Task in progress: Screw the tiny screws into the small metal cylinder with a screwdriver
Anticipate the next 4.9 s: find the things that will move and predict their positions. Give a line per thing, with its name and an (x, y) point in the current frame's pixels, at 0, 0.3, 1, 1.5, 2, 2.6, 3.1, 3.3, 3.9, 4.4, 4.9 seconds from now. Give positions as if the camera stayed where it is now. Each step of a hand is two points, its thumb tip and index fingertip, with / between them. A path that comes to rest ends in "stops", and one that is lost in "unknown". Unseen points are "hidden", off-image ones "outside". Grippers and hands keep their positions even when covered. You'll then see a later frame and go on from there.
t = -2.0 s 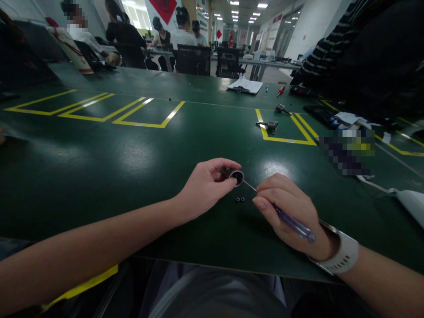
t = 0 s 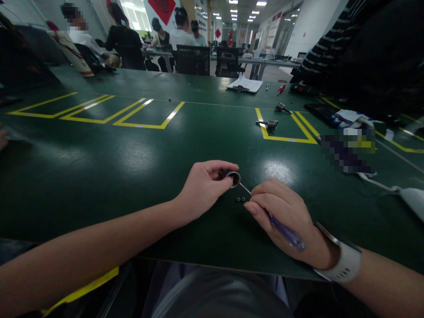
small metal cylinder: (233, 178) (233, 179) (231, 179) (229, 171) (230, 168) (231, 170) (231, 169) (233, 171) (236, 174) stops
purple-handled screwdriver: (272, 219) (271, 219) (289, 211) (280, 185) (285, 186) (293, 178) (292, 181) (290, 178) (286, 192) (277, 204) (276, 210)
tiny screw: (243, 200) (243, 200) (243, 200) (243, 200) (243, 200) (259, 195) (260, 194) (257, 195) hidden hidden hidden
left hand: (240, 180)/(241, 168) (241, 180)/(241, 168) (238, 179)/(240, 169) (233, 176)/(231, 161) (234, 176)/(236, 162) (234, 175)/(236, 161) (235, 173)/(232, 161) (236, 175)/(233, 162) (241, 178)/(243, 164) stops
right hand: (249, 205)/(248, 213) (248, 205)/(248, 214) (263, 193)/(261, 210) (262, 171)/(270, 197) (263, 173)/(272, 199) (270, 166)/(283, 191) (267, 171)/(281, 196) (269, 166)/(282, 189) (268, 190)/(263, 197) (259, 201)/(253, 205) (259, 206)/(251, 209)

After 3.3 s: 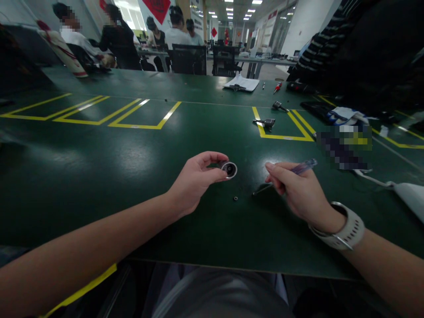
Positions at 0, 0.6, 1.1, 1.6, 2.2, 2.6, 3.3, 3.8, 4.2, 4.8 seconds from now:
small metal cylinder: (229, 170) (232, 173) (231, 176) (232, 176) (225, 164) (225, 160) (227, 165) (233, 171) (231, 173) (229, 174)
purple-handled screwdriver: (286, 176) (282, 190) (273, 202) (272, 208) (285, 184) (269, 184) (282, 209) (260, 213) (257, 219) (254, 216)
tiny screw: (235, 199) (235, 199) (235, 199) (235, 199) (235, 199) (234, 198) (234, 175) hidden hidden hidden
left hand: (232, 174)/(229, 161) (237, 176)/(238, 163) (236, 176)/(239, 167) (234, 176)/(238, 166) (230, 166)/(230, 156) (228, 165)/(227, 151) (231, 170)/(231, 156) (236, 177)/(236, 162) (235, 175)/(235, 166) (235, 174)/(234, 168)
right hand: (265, 164)/(278, 187) (263, 188)/(259, 196) (255, 199)/(249, 203) (255, 205)/(247, 208) (267, 179)/(264, 198) (256, 176)/(261, 195) (261, 202)/(256, 211) (245, 207)/(240, 210) (241, 209)/(238, 214) (240, 207)/(235, 213)

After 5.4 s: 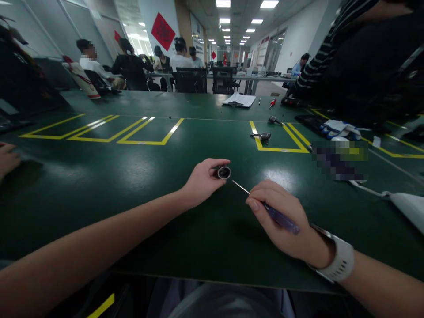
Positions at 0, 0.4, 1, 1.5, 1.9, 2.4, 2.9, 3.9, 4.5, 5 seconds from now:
small metal cylinder: (223, 172) (222, 159) (219, 166) (220, 168) (219, 166) (221, 170) (220, 169) (220, 169) (219, 166) (218, 166)
purple-handled screwdriver: (266, 207) (257, 168) (245, 176) (244, 179) (245, 172) (245, 174) (247, 177) (245, 172) (244, 171) (248, 172)
left hand: (229, 182)/(231, 163) (227, 169)/(222, 158) (227, 169)/(222, 168) (227, 169)/(222, 170) (228, 170)/(223, 170) (226, 171)/(224, 173) (225, 170)/(223, 171) (225, 170)/(223, 172) (225, 169)/(222, 170) (225, 168)/(221, 168)
right hand: (252, 204)/(247, 210) (245, 167)/(243, 174) (239, 177)/(232, 175) (238, 181)/(231, 180) (246, 172)/(238, 173) (244, 174)/(238, 177) (241, 177)/(235, 180) (245, 171)/(239, 175) (250, 169)/(245, 172) (253, 169)/(249, 174)

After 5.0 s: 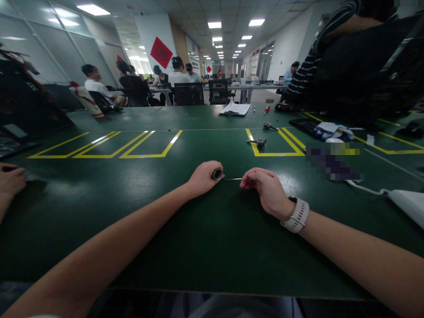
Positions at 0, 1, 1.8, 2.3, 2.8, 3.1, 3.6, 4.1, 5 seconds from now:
right hand: (249, 176)/(245, 181) (246, 173)/(240, 177) (243, 175)/(236, 178) (240, 182)/(234, 188) (240, 184)/(234, 190) (242, 180)/(237, 187) (240, 184)/(234, 190) (246, 175)/(242, 179) (246, 175)/(241, 178)

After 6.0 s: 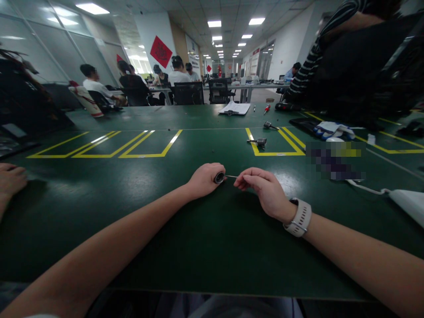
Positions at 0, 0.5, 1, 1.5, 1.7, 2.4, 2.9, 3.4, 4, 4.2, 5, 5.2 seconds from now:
small metal cylinder: (219, 178) (219, 178) (218, 176) (217, 174) (217, 175) (216, 170) (218, 173) (207, 162) (202, 160) (201, 156) (208, 163) (211, 167)
purple-handled screwdriver: (242, 178) (241, 178) (240, 177) (240, 178) (241, 177) (244, 179) (244, 178) (221, 136) (204, 147) (218, 162) (234, 159) (239, 168)
left hand: (224, 179)/(221, 179) (226, 180)/(221, 181) (225, 179)/(220, 179) (219, 175)/(218, 177) (217, 175)/(218, 176) (219, 172)/(217, 173) (223, 176)/(223, 176) (213, 162)/(210, 164) (208, 157)/(205, 160) (204, 160)/(202, 154) (218, 166)/(213, 164) (219, 166)/(214, 169)
right hand: (243, 178)/(238, 182) (244, 175)/(241, 179) (245, 175)/(240, 178) (244, 177)/(240, 180) (244, 176)/(239, 178) (242, 178)/(238, 184) (244, 176)/(240, 181) (214, 137)/(214, 135) (201, 151)/(199, 152) (214, 166)/(210, 167) (240, 152)/(236, 159) (231, 165)/(228, 173)

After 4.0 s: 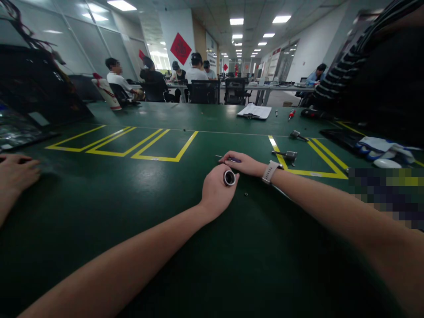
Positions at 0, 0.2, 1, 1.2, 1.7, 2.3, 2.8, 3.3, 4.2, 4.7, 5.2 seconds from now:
small metal cylinder: (229, 178) (229, 173) (238, 185) (242, 190) (246, 197) (246, 198) (244, 193) stops
purple-handled screwdriver: (229, 158) (251, 185) (288, 194) (298, 212) (295, 209) (295, 212) (288, 204) (284, 203) (281, 200) (287, 203) (287, 203)
left hand: (236, 175)/(232, 179) (232, 178)/(231, 171) (250, 189)/(243, 186) (251, 191)/(245, 193) (249, 195)/(249, 199) (244, 195)/(248, 199) (248, 192)/(247, 197) (245, 192)/(246, 196) (242, 192)/(244, 195) (239, 192)/(244, 196) (238, 193)/(244, 196)
right hand: (225, 163)/(222, 163) (245, 189)/(239, 189) (298, 186)/(291, 195) (285, 206)/(279, 215) (288, 200)/(286, 212) (282, 209)/(280, 223) (289, 194)/(285, 203) (286, 193)/(283, 201) (286, 190)/(284, 196) (292, 192)/(291, 203) (288, 194)/(288, 204)

